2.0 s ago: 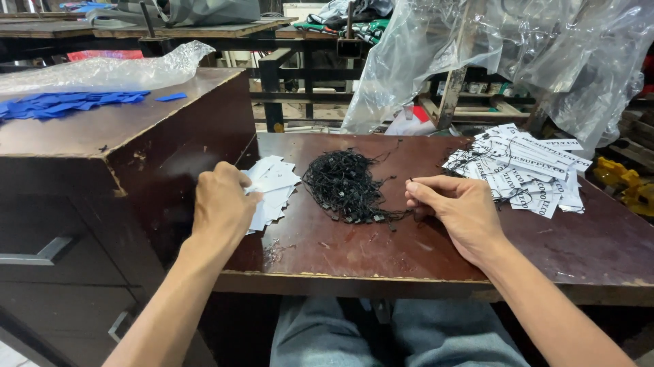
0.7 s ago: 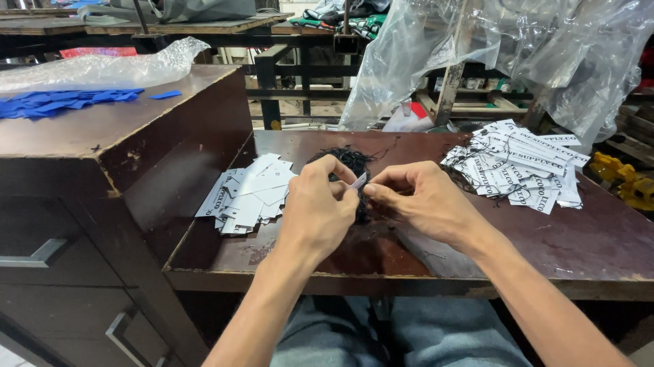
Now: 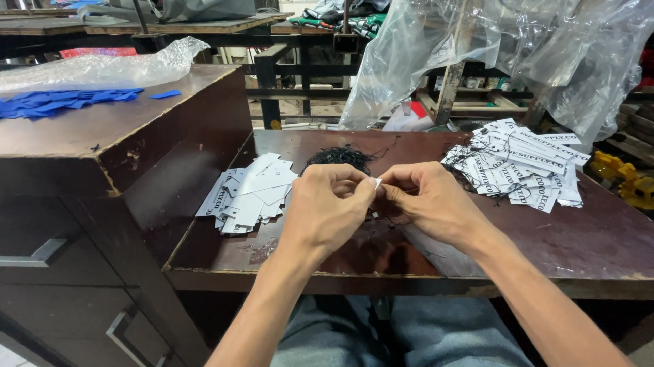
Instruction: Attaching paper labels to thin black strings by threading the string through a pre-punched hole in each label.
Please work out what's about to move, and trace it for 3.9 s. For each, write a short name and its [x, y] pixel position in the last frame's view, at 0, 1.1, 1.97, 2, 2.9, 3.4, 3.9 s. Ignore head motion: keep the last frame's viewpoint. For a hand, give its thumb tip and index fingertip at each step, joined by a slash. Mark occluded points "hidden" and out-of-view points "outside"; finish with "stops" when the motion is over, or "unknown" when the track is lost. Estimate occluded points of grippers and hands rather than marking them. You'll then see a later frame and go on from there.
white printed paper label: [376, 182] [350, 201] [372, 180] [373, 179] [396, 178] [403, 176] [409, 173]
thin black string: [376, 206] [374, 188] [341, 176] [342, 176] [344, 173] [341, 173] [324, 179]
left hand: [370, 183]/[379, 185] [358, 169]/[359, 160] [336, 183]/[340, 177] [335, 183]/[339, 177] [314, 179]/[316, 172] [305, 187]/[304, 177] [265, 196]/[269, 193]
right hand: [366, 187]/[365, 199] [384, 180]/[380, 181] [397, 185]/[400, 178] [398, 184]/[402, 178] [425, 182]/[425, 176] [431, 180]/[432, 175] [435, 185]/[433, 175]

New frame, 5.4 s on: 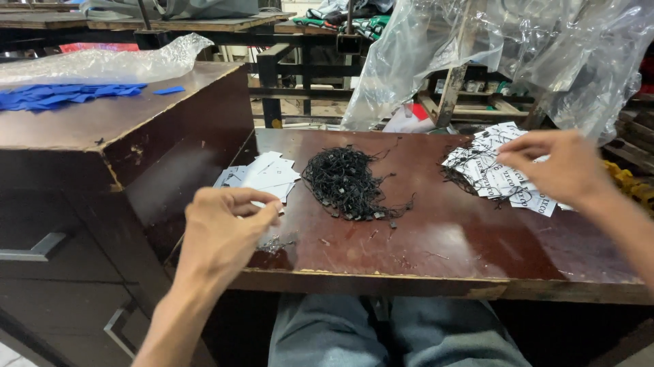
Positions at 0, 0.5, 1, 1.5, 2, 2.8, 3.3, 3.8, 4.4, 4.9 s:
white printed paper label: hidden hidden hidden hidden hidden hidden [269, 158] [318, 164] [359, 171] [367, 168]
thin black string: hidden hidden [401, 208] [388, 198] [406, 185] [398, 180] [422, 179] [393, 203] [382, 208] [382, 208]
left hand: [280, 203]/[282, 204] [249, 189]/[249, 178] [248, 189]/[254, 186] [254, 188]/[255, 185] [256, 187]/[253, 187] [258, 187]/[254, 187] [249, 167]/[253, 171] [312, 188]/[312, 184] [362, 193]/[357, 186] [378, 189]/[365, 184]
right hand: [502, 158]/[496, 153] [438, 198]/[426, 190] [413, 195]/[405, 189] [386, 195]/[382, 192] [419, 169]/[412, 162] [399, 167]/[398, 169] [431, 167]/[425, 161] [403, 205]/[388, 197] [382, 205]/[377, 193] [374, 209]/[370, 198]

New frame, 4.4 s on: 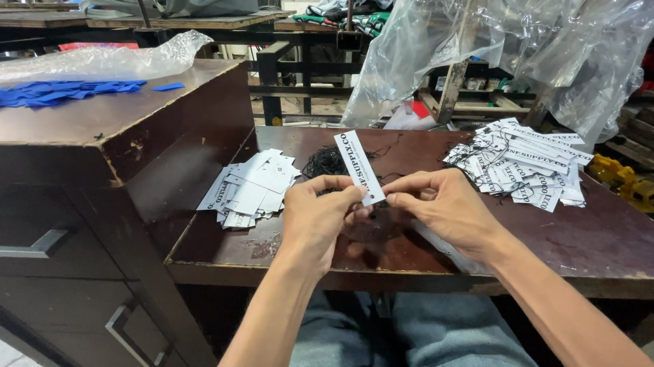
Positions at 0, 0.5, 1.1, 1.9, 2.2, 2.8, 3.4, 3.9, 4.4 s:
white printed paper label: [359, 168] [367, 165] [367, 165] [379, 160] [374, 162] [392, 181] [402, 182] [410, 173] [410, 176]
thin black string: [382, 206] [382, 205] [380, 200] [385, 198] [385, 199] [371, 204] [364, 179] [363, 170] [358, 171]
left hand: [362, 190]/[357, 183] [378, 186]/[365, 181] [372, 197]/[367, 186] [378, 194]/[387, 191] [383, 199]/[388, 192] [364, 202]/[374, 202] [352, 170]/[359, 172] [342, 159]/[346, 164] [333, 159]/[335, 165]
right hand: [383, 202]/[377, 190] [374, 206]/[370, 195] [377, 201]/[371, 197] [387, 192]/[374, 191] [382, 191]/[371, 192] [404, 168]/[399, 168] [427, 188]/[423, 187] [432, 179]/[431, 180] [428, 182]/[429, 182]

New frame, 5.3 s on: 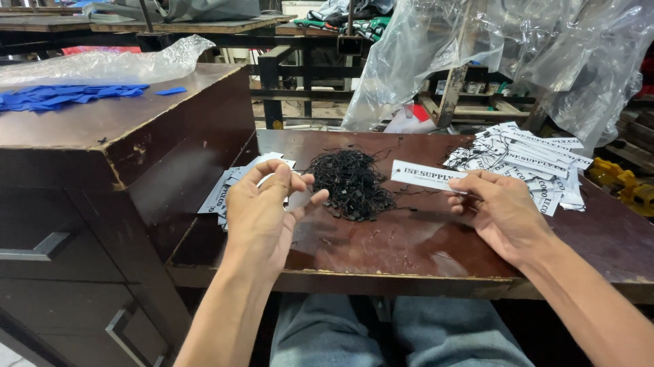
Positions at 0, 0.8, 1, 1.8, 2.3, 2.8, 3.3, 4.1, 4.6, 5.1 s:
white printed paper label: [428, 176] [450, 155] [482, 132] [540, 145] [546, 145] stops
thin black string: [342, 174] [414, 150] [448, 127] [506, 149] hidden hidden hidden hidden hidden hidden
thin black string: hidden [419, 191] [419, 191] [419, 191] [419, 191] [407, 190] [418, 190] [419, 188] [423, 205] [417, 208]
left hand: [289, 164]/[292, 173] [314, 180]/[315, 186] [348, 198]/[347, 202] [346, 207]/[349, 203] [346, 209]/[346, 203] [357, 208]/[354, 190] [331, 189]/[335, 173] [363, 184]/[367, 176] [414, 214]/[418, 208] [382, 214]/[387, 214]
right hand: [449, 184]/[456, 182] [472, 174]/[468, 169] [508, 147]/[502, 145] [554, 141]/[576, 140] [541, 143]/[548, 143] [419, 195]/[406, 185] [441, 200]/[435, 190] [425, 182]/[423, 187] [412, 187]/[411, 187] [426, 194]/[422, 193]

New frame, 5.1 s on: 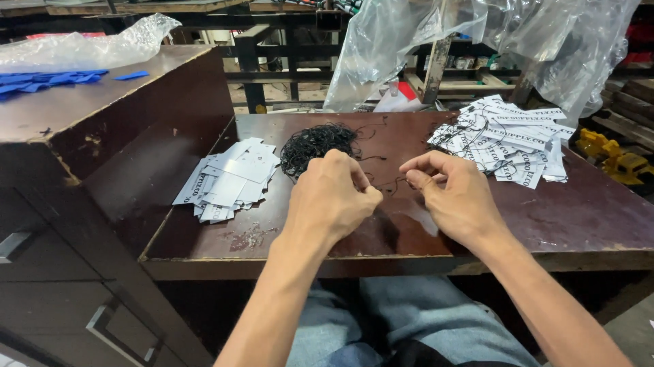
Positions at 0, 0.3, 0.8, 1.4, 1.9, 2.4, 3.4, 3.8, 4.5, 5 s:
white printed paper label: hidden hidden hidden hidden [205, 156] [219, 156] [343, 188] [351, 191] [351, 195] [354, 197]
thin black string: [393, 186] [379, 195] [371, 199] [394, 201] [393, 202] [393, 202] [377, 194] stops
left hand: [362, 194]/[368, 194] [365, 188]/[375, 195] [328, 172]/[324, 174] [235, 174]/[237, 183] [211, 150]/[215, 148] [222, 159]/[223, 155] [349, 198]/[337, 170] [351, 195]/[350, 178] [350, 198]/[345, 186] [350, 199]/[347, 187]
right hand: [408, 171]/[404, 171] [376, 195]/[362, 177] [365, 184]/[357, 178] [388, 174]/[382, 167] [387, 176]/[381, 171] [384, 180]/[377, 174] [372, 170]/[361, 172] [380, 173]/[368, 171] [380, 176]/[365, 174] [372, 174]/[360, 175]

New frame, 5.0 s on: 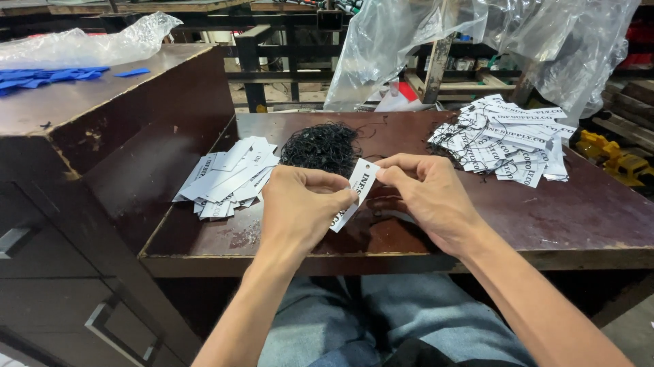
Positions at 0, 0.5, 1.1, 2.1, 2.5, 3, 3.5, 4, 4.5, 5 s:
white printed paper label: [354, 195] [348, 195] [355, 199] [343, 176] [349, 167] [370, 168] [383, 169] [403, 160] [440, 142] [540, 115]
thin black string: [377, 188] [372, 185] [373, 173] [337, 141] [327, 139] [324, 156] [319, 158] [322, 158] [407, 134] hidden
left hand: [350, 197]/[347, 185] [363, 168]/[364, 158] [366, 173]/[370, 163] [330, 141]/[331, 127] [327, 142]/[326, 130] [306, 155]/[302, 144] [283, 161]/[278, 146] [268, 172]/[262, 154] [299, 192]/[299, 179] [319, 202]/[318, 197]
right hand: [372, 171]/[360, 172] [376, 170]/[364, 171] [372, 173]/[359, 171] [363, 169]/[362, 176] [365, 182]/[367, 174] [391, 167]/[390, 162] [404, 169]/[403, 163] [425, 162]/[423, 153] [470, 147]/[462, 142] [564, 114]/[566, 114]

